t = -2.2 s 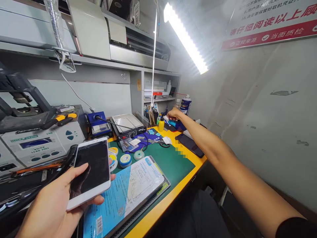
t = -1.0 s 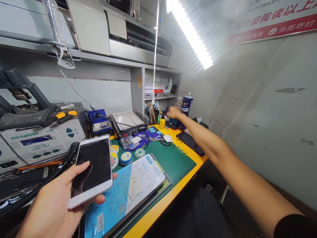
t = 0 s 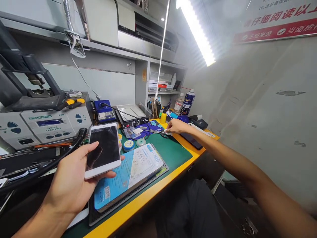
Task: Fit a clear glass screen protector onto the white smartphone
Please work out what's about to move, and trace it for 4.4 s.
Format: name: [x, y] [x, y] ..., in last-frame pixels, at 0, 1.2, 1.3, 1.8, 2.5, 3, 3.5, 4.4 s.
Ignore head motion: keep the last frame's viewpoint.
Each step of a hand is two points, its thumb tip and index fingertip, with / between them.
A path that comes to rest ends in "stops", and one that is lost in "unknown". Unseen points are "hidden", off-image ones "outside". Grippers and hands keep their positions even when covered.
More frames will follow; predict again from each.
white smartphone: [103, 149] [102, 142] [107, 143] [124, 149] [130, 156] [125, 155] [123, 149] [115, 144]
small white cleaning wipe: [167, 131] [121, 148] [123, 148] [133, 124] [126, 129] [118, 150] [115, 140] [114, 159]
left hand: [101, 149]/[110, 142] [111, 141]/[110, 136] [115, 144]/[113, 136] [129, 148]/[127, 138] [135, 154]/[136, 148] [134, 154]/[132, 144] [129, 152]/[128, 141] [117, 143]/[114, 145]
right hand: [166, 130]/[167, 129] [119, 152]/[114, 152] [121, 149]/[118, 150] [133, 125]/[132, 125] [126, 131]/[125, 132] [119, 148]/[117, 151] [118, 142]/[111, 144] [115, 167]/[112, 167]

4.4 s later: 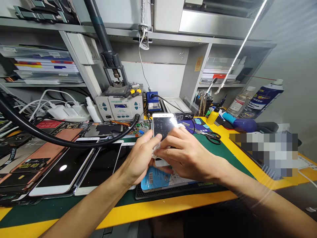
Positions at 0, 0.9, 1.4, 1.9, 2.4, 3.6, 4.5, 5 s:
white smartphone: [164, 136] [149, 124] [148, 125] [151, 126] [152, 128] [154, 129] [156, 134] [159, 135]
small white cleaning wipe: [158, 148] [165, 137] [175, 128] [173, 133] [170, 139] [175, 147] [177, 148] [179, 147]
left hand: [166, 135]/[163, 136] [151, 124]/[150, 123] [148, 124]/[149, 123] [151, 125]/[153, 123] [156, 126]/[155, 120] [155, 126]/[155, 125] [158, 127]/[159, 125] [162, 131]/[159, 124]
right hand: [162, 158]/[159, 157] [166, 142]/[168, 147] [178, 130]/[178, 133] [177, 135]/[174, 135] [173, 145]/[168, 143] [173, 146]/[169, 146] [175, 143]/[172, 148] [177, 139]/[174, 145]

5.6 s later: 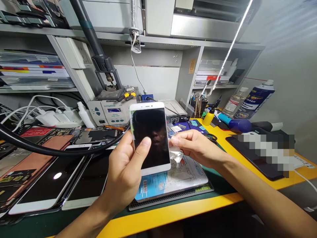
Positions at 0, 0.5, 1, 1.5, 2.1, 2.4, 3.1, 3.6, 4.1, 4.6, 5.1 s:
white smartphone: [151, 138] [147, 135] [147, 135] [149, 135] [167, 152] [169, 152] [162, 148] [157, 146] [161, 150] [161, 148] [165, 152]
small white cleaning wipe: [176, 154] [176, 140] [165, 143] [162, 149] [179, 127] [190, 114] [165, 129] [143, 141] [155, 133] [154, 140] [191, 122]
left hand: [153, 136]/[150, 128] [148, 133]/[147, 128] [150, 132]/[149, 126] [151, 132]/[151, 126] [168, 149]/[169, 137] [171, 149]/[172, 139] unknown
right hand: [171, 140]/[170, 151] [173, 136]/[169, 133] [172, 150]/[163, 144] [167, 155]/[159, 151] [180, 127]/[176, 123] [190, 113]/[187, 113] [168, 129]/[167, 132] [148, 143]/[145, 147] [157, 132]/[155, 135] [159, 141]/[158, 142] [191, 119]/[182, 118]

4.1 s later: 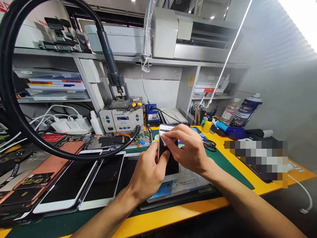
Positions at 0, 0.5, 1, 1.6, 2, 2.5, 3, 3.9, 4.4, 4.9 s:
white smartphone: [168, 153] [169, 152] [173, 155] [174, 157] [172, 154] [172, 153] [177, 158] [178, 164] stops
small white cleaning wipe: [164, 138] [163, 144] [193, 129] [193, 134] [193, 133] [194, 132] [183, 130] [181, 145] [178, 143] [175, 137]
left hand: [169, 153]/[167, 156] [170, 151]/[170, 151] [173, 150]/[176, 148] [175, 152]/[176, 149] [173, 151]/[168, 136] [173, 150]/[162, 141] [175, 157]/[167, 148] [177, 159]/[168, 152] stops
right hand: [166, 138]/[164, 140] [168, 145]/[167, 146] [193, 127]/[185, 126] [193, 132]/[180, 131] [193, 130]/[180, 128] [192, 128]/[182, 126] [178, 125]/[182, 125] [176, 147]/[177, 148] [176, 146]/[169, 145] [174, 143]/[167, 142]

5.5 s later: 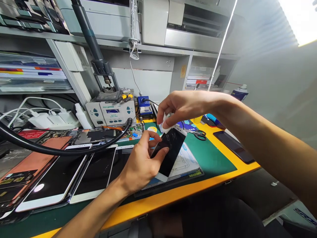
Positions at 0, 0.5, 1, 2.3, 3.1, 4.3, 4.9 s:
white smartphone: [169, 151] [169, 152] [168, 152] [166, 146] [161, 137] [169, 151] [168, 149]
small white cleaning wipe: [165, 125] [164, 132] [167, 123] [188, 122] [176, 143] [183, 151] [183, 150]
left hand: [168, 147]/[158, 142] [167, 147]/[158, 143] [167, 146]/[159, 143] [165, 141]/[153, 137] [161, 133]/[159, 131] [157, 129]/[162, 150] [170, 141]/[165, 142]
right hand: [165, 127]/[160, 124] [164, 137]/[164, 136] [165, 135]/[157, 132] [179, 113]/[176, 119] [163, 154]/[164, 150] [178, 165]/[185, 164] [176, 162]/[186, 162]

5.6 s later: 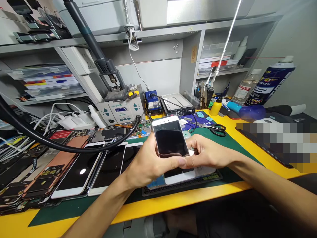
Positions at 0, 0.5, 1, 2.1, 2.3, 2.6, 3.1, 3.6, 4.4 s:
white smartphone: [173, 148] [171, 150] [174, 151] [173, 158] [171, 159] [163, 152] [147, 117] [151, 114] [147, 124]
small white cleaning wipe: [191, 152] [190, 153] [191, 153] [189, 152] hidden hidden hidden hidden [182, 115]
left hand: [185, 159]/[173, 135] [170, 134]/[168, 135] [155, 125]/[163, 144] [166, 134]/[165, 133] [162, 129]/[164, 133] [151, 122]/[152, 132] [152, 126]/[156, 129] [159, 127]/[158, 135] [154, 126]/[158, 127]
right hand: [181, 170]/[191, 168] [181, 171]/[189, 167] [182, 169]/[190, 168] [182, 171]/[192, 166] [182, 171]/[191, 167] [174, 155]/[190, 154] [157, 119]/[171, 132] [160, 136]/[170, 140] [180, 115]/[177, 113]

